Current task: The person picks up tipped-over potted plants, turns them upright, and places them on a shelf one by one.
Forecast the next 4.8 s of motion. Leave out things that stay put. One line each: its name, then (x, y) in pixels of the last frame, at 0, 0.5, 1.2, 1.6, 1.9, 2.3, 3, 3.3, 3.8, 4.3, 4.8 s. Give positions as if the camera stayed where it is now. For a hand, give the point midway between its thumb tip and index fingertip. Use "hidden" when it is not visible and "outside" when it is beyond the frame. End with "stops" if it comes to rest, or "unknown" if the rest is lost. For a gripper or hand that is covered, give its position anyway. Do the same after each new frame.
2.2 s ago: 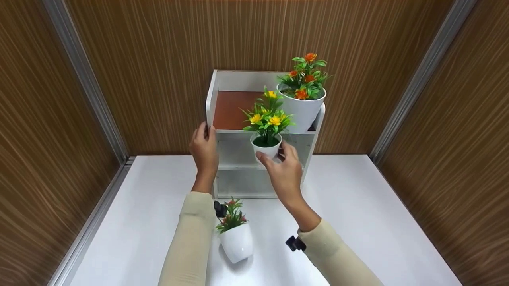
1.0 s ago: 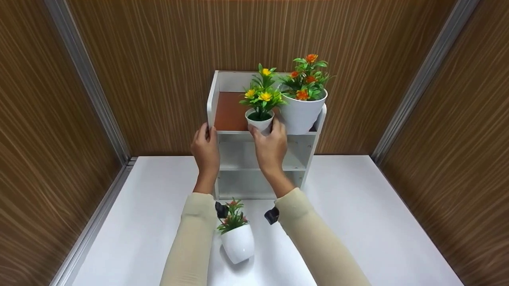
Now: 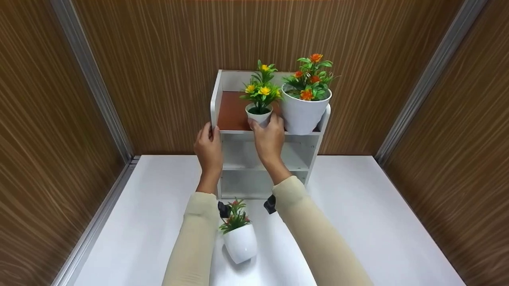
white pot with pink flowers: (239, 234) (239, 234) (239, 234) (239, 234) (239, 234) (239, 234) (239, 234) (238, 234) (240, 233) (245, 228) (254, 211)
right hand: (265, 112) (265, 111) (266, 119) (264, 142) (261, 173) (256, 199) (252, 230) (251, 233) (253, 234) (257, 231) (265, 216)

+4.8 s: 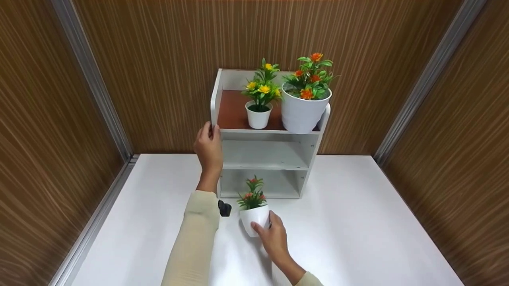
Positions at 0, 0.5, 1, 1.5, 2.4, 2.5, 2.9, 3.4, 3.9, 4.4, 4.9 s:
white pot with pink flowers: (254, 210) (255, 208) (258, 210) (262, 209) (262, 211) (262, 211) (262, 211) (262, 210) (264, 208) (268, 198) (266, 185)
right hand: (264, 215) (265, 216) (268, 219) (269, 217) (268, 218) (268, 217) (269, 215) (270, 214) (272, 214) (275, 205) (273, 194)

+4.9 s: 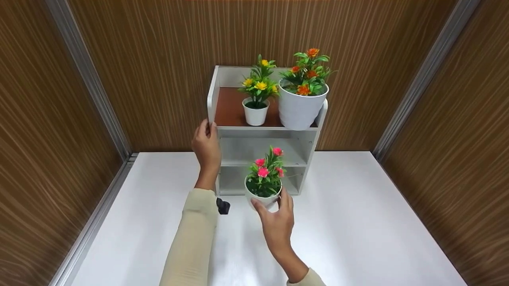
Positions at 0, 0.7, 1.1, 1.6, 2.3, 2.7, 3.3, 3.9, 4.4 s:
white pot with pink flowers: (264, 182) (259, 155) (251, 135) (241, 119) (230, 105) (230, 103) (231, 99) stops
right hand: (271, 190) (265, 163) (258, 143) (249, 127) (239, 113) (239, 111) (239, 107) stops

